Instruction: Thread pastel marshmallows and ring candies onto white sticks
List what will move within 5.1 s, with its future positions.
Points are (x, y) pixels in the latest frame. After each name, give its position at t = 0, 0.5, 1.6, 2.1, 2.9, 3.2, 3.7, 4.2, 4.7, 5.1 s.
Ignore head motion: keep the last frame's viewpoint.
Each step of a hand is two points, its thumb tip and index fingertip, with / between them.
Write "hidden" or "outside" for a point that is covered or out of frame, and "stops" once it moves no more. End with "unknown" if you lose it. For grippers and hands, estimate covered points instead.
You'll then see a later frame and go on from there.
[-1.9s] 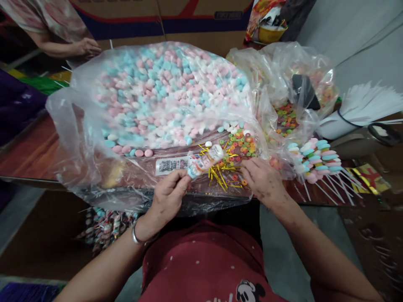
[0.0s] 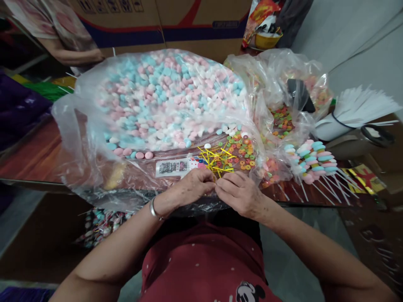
clear printed candy sleeve: (179, 167) (179, 167) (179, 167) (179, 167) (179, 167) (186, 163) (198, 166) (228, 181) (225, 183) (223, 183)
gold twist tie: (215, 181) hidden (196, 170) hidden hidden hidden hidden hidden hidden hidden
right hand: (219, 192)/(215, 192) (220, 194)/(216, 191) (199, 173)/(197, 181) (193, 198)/(187, 199) (193, 161)/(194, 165) (190, 158)/(191, 162) (208, 164)/(204, 163) (228, 178)/(228, 187) (267, 175)/(258, 175) (302, 186)/(298, 183)

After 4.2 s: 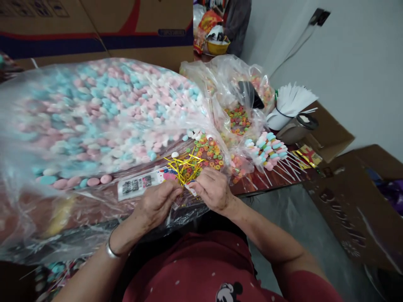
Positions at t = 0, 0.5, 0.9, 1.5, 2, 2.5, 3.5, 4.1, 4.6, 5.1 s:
clear printed candy sleeve: (188, 188) (188, 190) (186, 191) (171, 192) (167, 195) (169, 202) (170, 208) (174, 215) (164, 208) (160, 218)
pastel marshmallow skewer: hidden hidden (262, 157) (220, 180) (207, 183) (204, 193) (191, 200) (182, 213) (172, 205) (168, 213)
left hand: (182, 190)/(183, 195) (184, 192)/(187, 197) (183, 193)/(187, 195) (169, 192)/(171, 199) (166, 194)/(167, 203) (169, 196)/(166, 209) (171, 203)/(171, 209) (185, 219)/(190, 209) (178, 202)/(179, 199) (177, 191)/(177, 203)
right hand: (191, 184)/(197, 192) (228, 172)/(223, 173) (266, 173)/(264, 171) (252, 183)/(244, 181) (239, 181)/(230, 179) (237, 186)/(226, 185) (220, 185)/(217, 191) (197, 202)/(200, 208) (191, 196)/(194, 202) (188, 181)/(181, 162)

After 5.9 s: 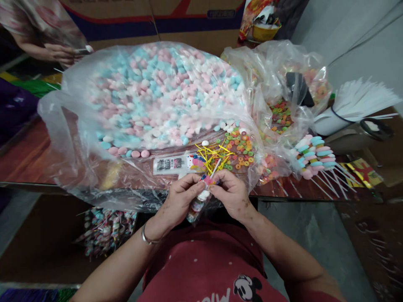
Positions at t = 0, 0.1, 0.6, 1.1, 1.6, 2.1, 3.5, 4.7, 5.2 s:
clear printed candy sleeve: (198, 205) (194, 209) (190, 218) (190, 221) (198, 194) (204, 202) (189, 217) (177, 163) hidden
pastel marshmallow skewer: (198, 204) (195, 208) (191, 217) (191, 220) (201, 192) (204, 201) (190, 216) (177, 163) hidden
gold twist tie: hidden hidden hidden hidden hidden (225, 183) (213, 209) (180, 185) hidden
left hand: (206, 183)/(203, 188) (207, 189)/(202, 195) (209, 203)/(210, 210) (215, 206)/(206, 220) (202, 190)/(203, 198) (217, 181)/(213, 185) (211, 221)/(212, 217) (172, 184)/(185, 201) unknown
right hand: (208, 186)/(212, 184) (206, 194)/(206, 182) (212, 196)/(207, 201) (214, 206)/(212, 206) (239, 173)/(235, 174) (231, 170)/(225, 173) (210, 209)/(211, 209) (190, 183)/(184, 190) (189, 163)/(189, 166)

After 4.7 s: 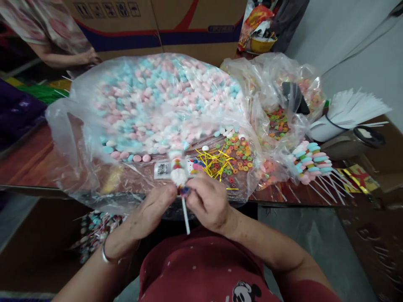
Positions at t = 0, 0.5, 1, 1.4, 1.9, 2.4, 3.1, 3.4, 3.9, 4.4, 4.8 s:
clear printed candy sleeve: (170, 170) (170, 170) (170, 170) (170, 170) (181, 165) (185, 166) (202, 169) (209, 176) (231, 188) (225, 186) (218, 181)
right hand: (191, 188)/(184, 194) (189, 167)/(189, 171) (191, 164)/(191, 163) (192, 160)/(192, 162) (187, 161)/(189, 164) (199, 166)/(197, 166) (208, 180)/(208, 168) (211, 177)/(212, 183) (223, 184)/(227, 194) (320, 179)/(318, 182) (331, 181)/(324, 179)

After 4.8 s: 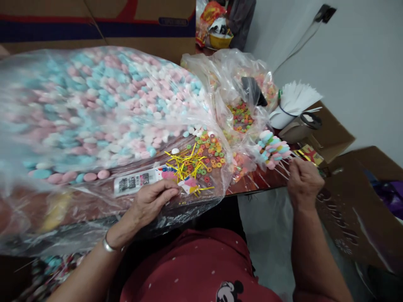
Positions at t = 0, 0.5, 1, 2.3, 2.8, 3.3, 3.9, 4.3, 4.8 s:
clear printed candy sleeve: (183, 186) (176, 185) (175, 194) (169, 220) (179, 213) (181, 220) (177, 226) (175, 233) (174, 215)
pastel marshmallow skewer: (276, 146) (211, 171) (203, 186) (179, 208) (182, 209) (180, 218) (176, 223) (173, 233) (172, 215)
left hand: (178, 189)/(178, 194) (168, 190)/(170, 194) (169, 193)/(169, 197) (190, 204)/(190, 200) (197, 212)/(191, 203) (190, 239)/(185, 228) (194, 218)/(188, 211) (179, 197)/(184, 208) (172, 194)/(176, 198)
right hand: (291, 162)/(286, 161) (240, 174)/(230, 169) (232, 180)/(224, 178) (200, 187)/(206, 192) (189, 199)/(199, 199) (193, 194)/(207, 196) (183, 202)/(185, 199) (173, 202)/(157, 185) (172, 200)/(179, 200)

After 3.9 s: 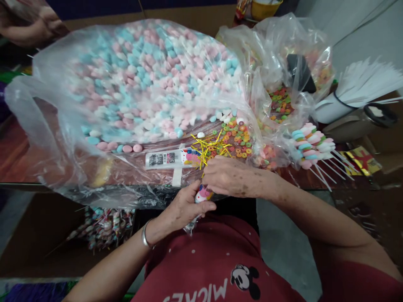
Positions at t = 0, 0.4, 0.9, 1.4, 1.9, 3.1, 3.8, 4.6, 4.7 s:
clear printed candy sleeve: (198, 207) (197, 214) (197, 197) (186, 221) (184, 217) (178, 196) (192, 191) (196, 190) (195, 189)
pastel marshmallow skewer: (199, 205) (197, 213) (197, 197) (188, 220) (185, 217) (178, 195) (192, 191) (196, 190) (195, 189)
gold twist tie: hidden hidden hidden hidden hidden hidden (211, 161) (203, 167) (202, 167)
left hand: (216, 203)/(210, 196) (204, 181)/(206, 193) (198, 177)/(200, 181) (205, 202)/(210, 205) (209, 192)/(201, 203) (188, 178)/(186, 184) (201, 173)/(198, 176) (205, 169)/(202, 171) (202, 169)/(199, 171)
right hand: (207, 186)/(209, 185) (199, 184)/(185, 166) (198, 182)/(203, 184) (210, 203)/(204, 204) (214, 196)/(203, 187) (217, 166)/(218, 170) (218, 152)/(215, 157) (207, 168)/(204, 169) (207, 168)/(204, 171)

